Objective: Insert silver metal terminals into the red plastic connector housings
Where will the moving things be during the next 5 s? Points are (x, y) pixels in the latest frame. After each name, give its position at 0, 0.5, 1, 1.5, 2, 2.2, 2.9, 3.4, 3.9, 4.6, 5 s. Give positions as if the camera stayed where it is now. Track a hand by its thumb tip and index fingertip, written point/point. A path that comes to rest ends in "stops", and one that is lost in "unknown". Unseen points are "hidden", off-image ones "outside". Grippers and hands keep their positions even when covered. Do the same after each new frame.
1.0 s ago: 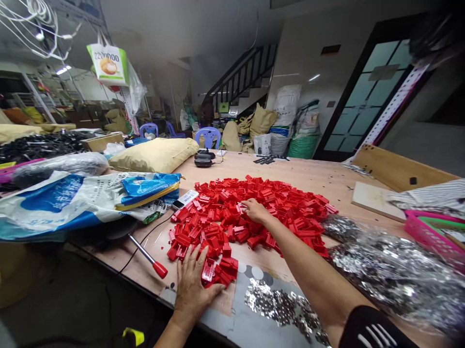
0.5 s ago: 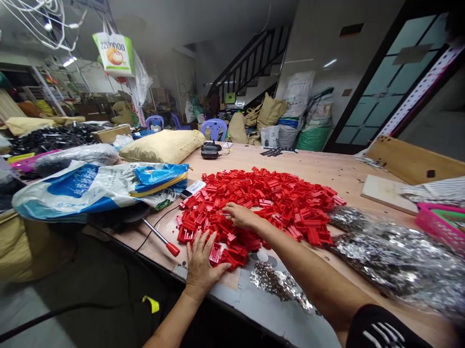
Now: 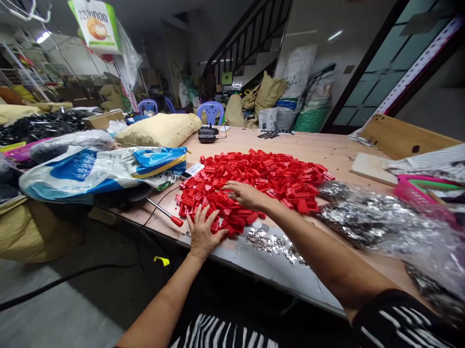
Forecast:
red plastic connector housing: hidden hidden (220, 243) (234, 258) (244, 282) (247, 287) (256, 282) (259, 288) (259, 300) (260, 306) (261, 307)
small metal tool with yellow-brown handle: hidden (329, 263) (295, 268) (293, 268) (295, 269) (299, 271) (291, 270) (303, 292) (286, 302) (288, 304) (290, 295)
left hand: (225, 229)/(218, 211) (225, 240)/(221, 233) (219, 241)/(221, 238) (235, 254)/(235, 251) (248, 275)/(242, 259) (251, 279)/(248, 266) (256, 285)/(253, 263) (255, 285)/(260, 270) (256, 286)/(259, 283) (259, 290)/(260, 290) (260, 291)/(260, 290)
right hand: (228, 195)/(220, 190) (310, 252)/(303, 252) (295, 265)/(290, 259) (293, 266)/(290, 263) (298, 269)/(293, 265) (297, 271)/(293, 269) (294, 271)/(285, 266) (282, 280)/(278, 279) (275, 292)/(267, 292) (271, 297)/(265, 301) (271, 293)/(272, 294)

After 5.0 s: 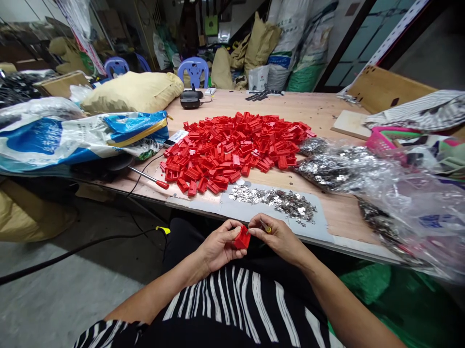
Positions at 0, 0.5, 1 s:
red plastic connector housing: (242, 239) (243, 241) (242, 227)
left hand: (241, 227)/(242, 228) (244, 225)/(246, 227) (247, 236)/(248, 221)
right hand: (251, 228)/(252, 230) (249, 230)/(253, 230) (249, 223)/(253, 219)

